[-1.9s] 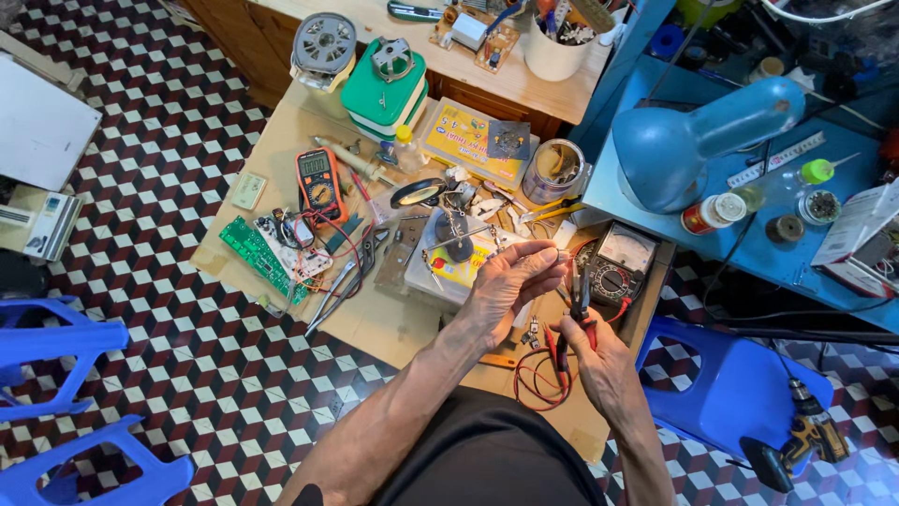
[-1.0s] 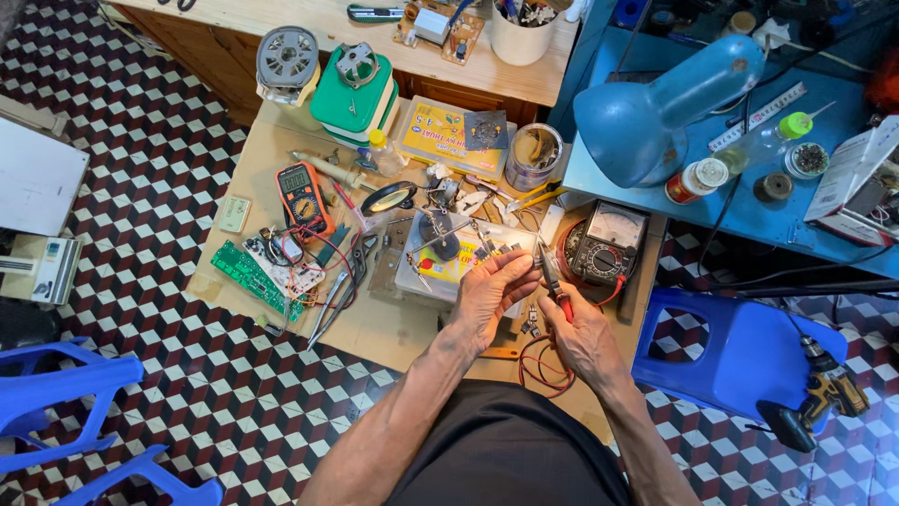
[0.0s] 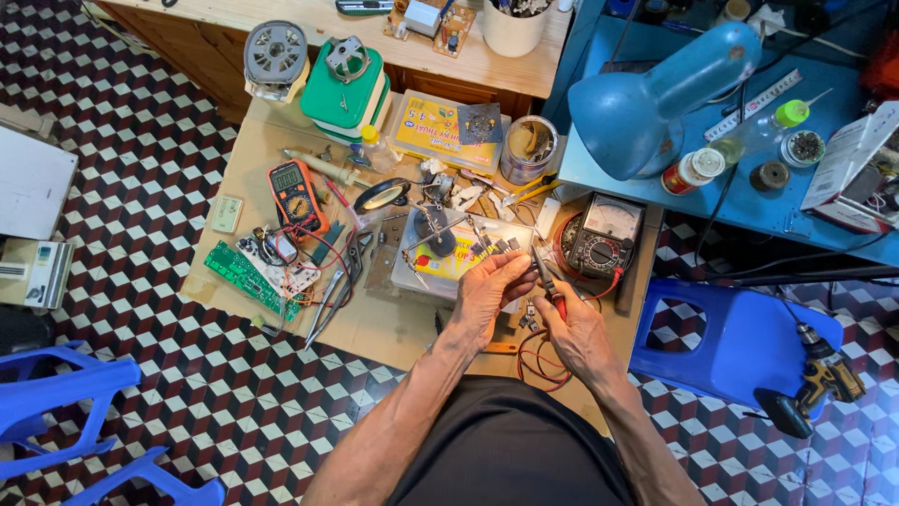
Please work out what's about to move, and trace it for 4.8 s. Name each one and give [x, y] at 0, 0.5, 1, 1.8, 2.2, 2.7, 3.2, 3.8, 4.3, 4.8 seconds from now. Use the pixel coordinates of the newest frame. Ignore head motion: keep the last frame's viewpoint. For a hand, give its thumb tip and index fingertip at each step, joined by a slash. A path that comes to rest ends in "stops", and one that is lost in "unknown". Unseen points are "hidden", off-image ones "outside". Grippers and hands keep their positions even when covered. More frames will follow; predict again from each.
red and black needle-nose pliers: [552, 292] [551, 292] [552, 301] [553, 293] [550, 291] [553, 292] [556, 303] [540, 302] [531, 304] [531, 305]
small three-legged transistor: [532, 257] [532, 259] [530, 259] [531, 258] [532, 261] [537, 264] [518, 243] stops
left hand: [520, 262]/[523, 257] [521, 263]/[523, 259] [519, 262]/[523, 260] [520, 260]/[521, 252] [523, 262]/[525, 256] [527, 265]/[529, 256] [507, 238]/[511, 236] [507, 245]/[525, 232] stops
right hand: [540, 300]/[544, 299] [537, 299]/[542, 297] [541, 309]/[547, 308] [538, 297]/[535, 299] [536, 295]/[534, 295] [534, 298]/[536, 309] [548, 310]/[537, 311] [544, 311]/[525, 322] [536, 308]/[518, 321] [537, 309]/[512, 318]

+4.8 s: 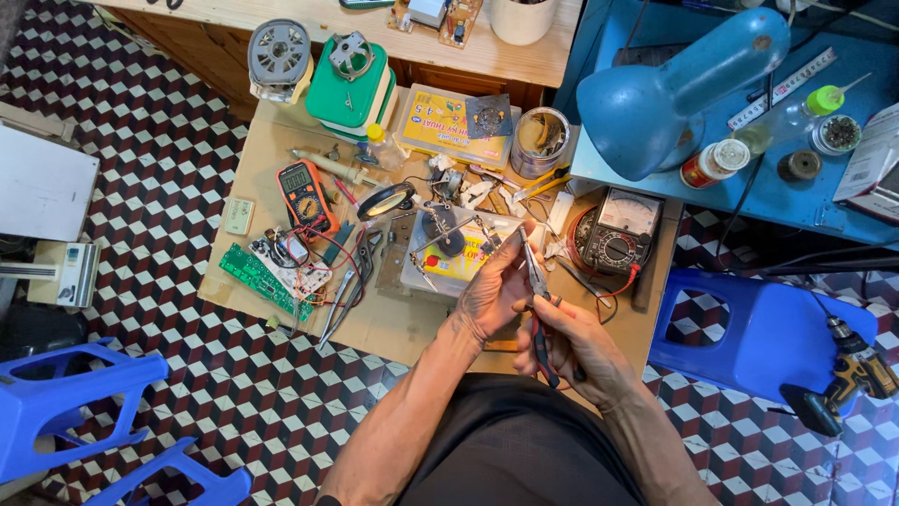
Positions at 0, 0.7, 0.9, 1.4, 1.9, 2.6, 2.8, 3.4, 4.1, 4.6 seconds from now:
red and black needle-nose pliers: [539, 298] [567, 302] [570, 300] [560, 299] [555, 299] [552, 299] [551, 304] [552, 310] stops
small three-legged transistor: [523, 233] [530, 245] [531, 246] [531, 246] [529, 248] [534, 248] [534, 249] [532, 254] stops
left hand: [512, 238]/[530, 226] [518, 234]/[530, 234] [517, 237]/[526, 241] [517, 242]/[526, 240] [519, 243]/[526, 241] [521, 241]/[538, 240] [521, 240]/[538, 240] [519, 241]/[520, 246] stops
right hand: [546, 302]/[520, 311] [565, 311]/[542, 309] [559, 313]/[559, 328] [550, 309]/[552, 323] [548, 309]/[548, 316] [539, 311]/[542, 327] [543, 312]/[529, 319] [548, 317]/[532, 326] stops

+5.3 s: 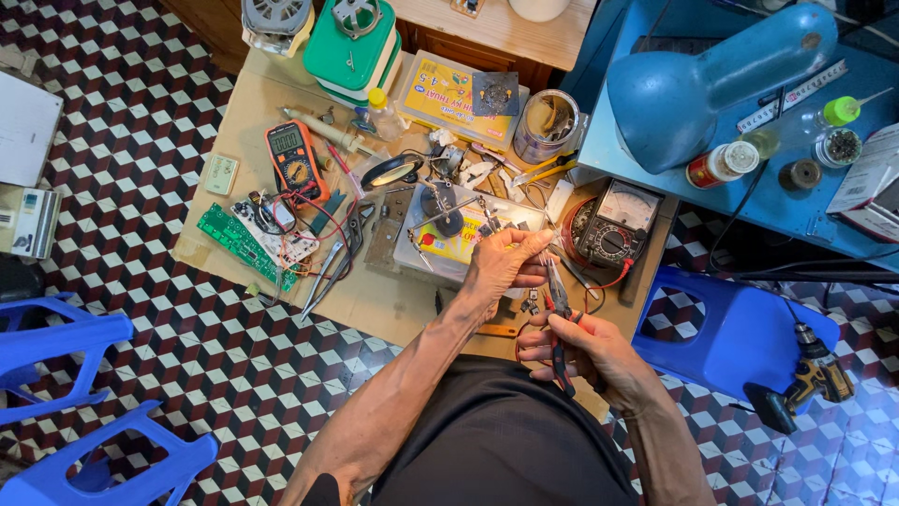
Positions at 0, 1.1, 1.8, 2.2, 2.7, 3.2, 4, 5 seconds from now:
red and black needle-nose pliers: [559, 309] [559, 308] [557, 305] [580, 297] [567, 288] [573, 282] [576, 292] [577, 282]
small three-legged transistor: [546, 253] [546, 254] [546, 250] [539, 242] [559, 238] [563, 240] stops
left hand: [543, 235]/[540, 244] [544, 235]/[540, 243] [545, 236]/[543, 244] [534, 227]/[533, 234] [542, 235]/[536, 233] [545, 241]/[546, 236] [547, 247]/[549, 235] [551, 253]/[555, 243]
right hand: [556, 315]/[533, 327] [554, 315]/[543, 329] [552, 308]/[532, 322] [567, 304]/[558, 322] [553, 291]/[552, 290] [557, 290]/[561, 285] [560, 299]/[558, 299] [560, 288]/[562, 290]

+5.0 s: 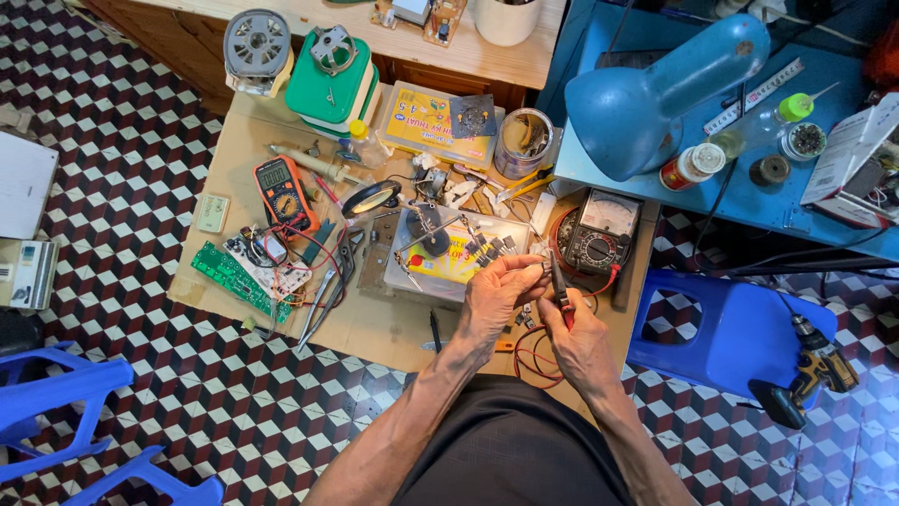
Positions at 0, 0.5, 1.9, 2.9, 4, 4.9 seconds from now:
red and black needle-nose pliers: [562, 295] [562, 303] [549, 295] [548, 294] [533, 298] [526, 296]
small three-legged transistor: [545, 261] [547, 265] [534, 256] [532, 257] [517, 232] [509, 233]
left hand: [533, 270]/[536, 261] [536, 273]/[542, 267] [524, 268]/[527, 258] [521, 258]/[526, 255] [504, 234]/[515, 224] [498, 233]/[513, 229]
right hand: [546, 303]/[549, 305] [546, 307]/[551, 313] [534, 302]/[538, 303] [535, 303]/[539, 296] [536, 311]/[520, 321] [530, 305]/[513, 311]

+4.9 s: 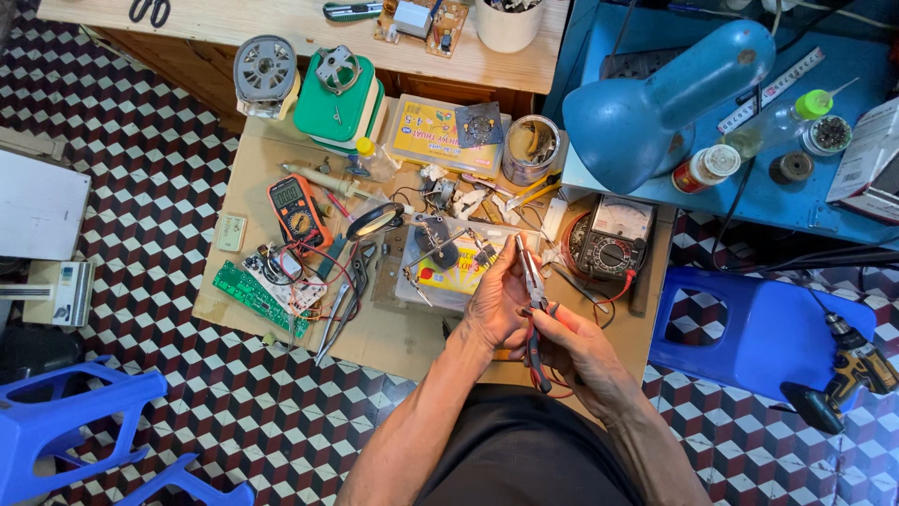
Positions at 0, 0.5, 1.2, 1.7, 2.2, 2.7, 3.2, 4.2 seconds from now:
small three-legged transistor: [518, 240] [517, 240] [515, 239] [521, 243] [540, 248] stops
left hand: [507, 241]/[522, 236] [507, 241]/[524, 236] [504, 240]/[520, 233] [509, 242]/[527, 238] [524, 247]/[537, 243] [521, 245]/[534, 241] [521, 246]/[535, 243] [527, 248]/[541, 240]
right hand: [541, 312]/[525, 319] [542, 308]/[525, 318] [541, 309]/[525, 315] [542, 305]/[530, 320] [548, 305]/[538, 322] stops

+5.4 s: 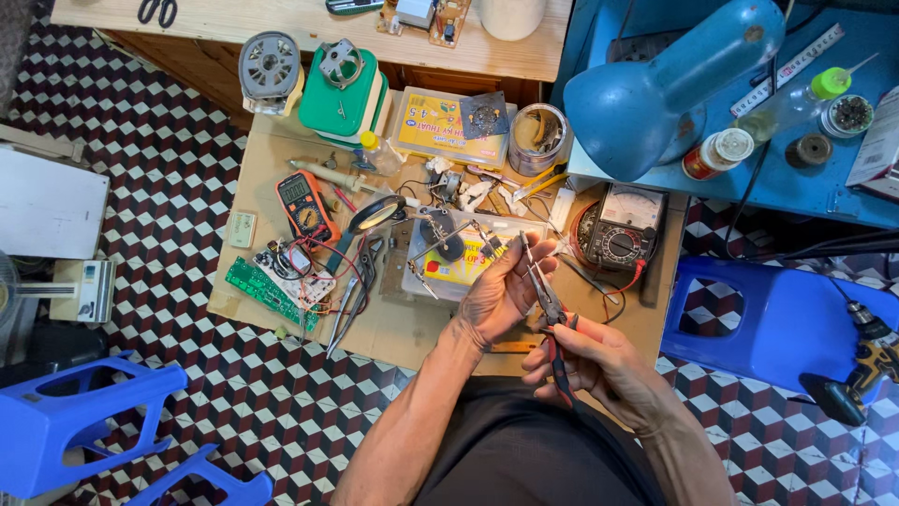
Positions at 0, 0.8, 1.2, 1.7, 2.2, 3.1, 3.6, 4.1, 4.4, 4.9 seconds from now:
red and black needle-nose pliers: [552, 315] [597, 325] [599, 305] hidden hidden [614, 314] [614, 314] [614, 314] hidden hidden
small three-legged transistor: [524, 240] [515, 247] [505, 267] [514, 264] [521, 261] [517, 253] hidden hidden hidden hidden
red multimeter probe: hidden [576, 319] [576, 319] [576, 319] [576, 319] [576, 319] [576, 319] [572, 298] [569, 292] [562, 290]
black multimeter probe: [450, 328] [450, 328] [450, 328] [450, 328] [450, 328] [450, 328] [450, 328] [455, 326] [440, 342] [487, 332]
left hand: [510, 244]/[532, 238] [497, 247]/[516, 241] [489, 260]/[498, 260] [482, 268]/[484, 266] [506, 241]/[511, 248] [509, 240]/[515, 248] [421, 319]/[437, 338] [460, 320]/[451, 326] [447, 341]/[448, 336] [492, 294]/[500, 294]
right hand: [561, 327]/[545, 338] [594, 333]/[582, 337] [596, 310]/[601, 298] [523, 270]/[517, 262] [532, 267]/[524, 264] [524, 260]/[523, 255] [590, 314]/[584, 328] [573, 311]/[581, 312] [566, 295]/[577, 292] [561, 299]/[558, 288]

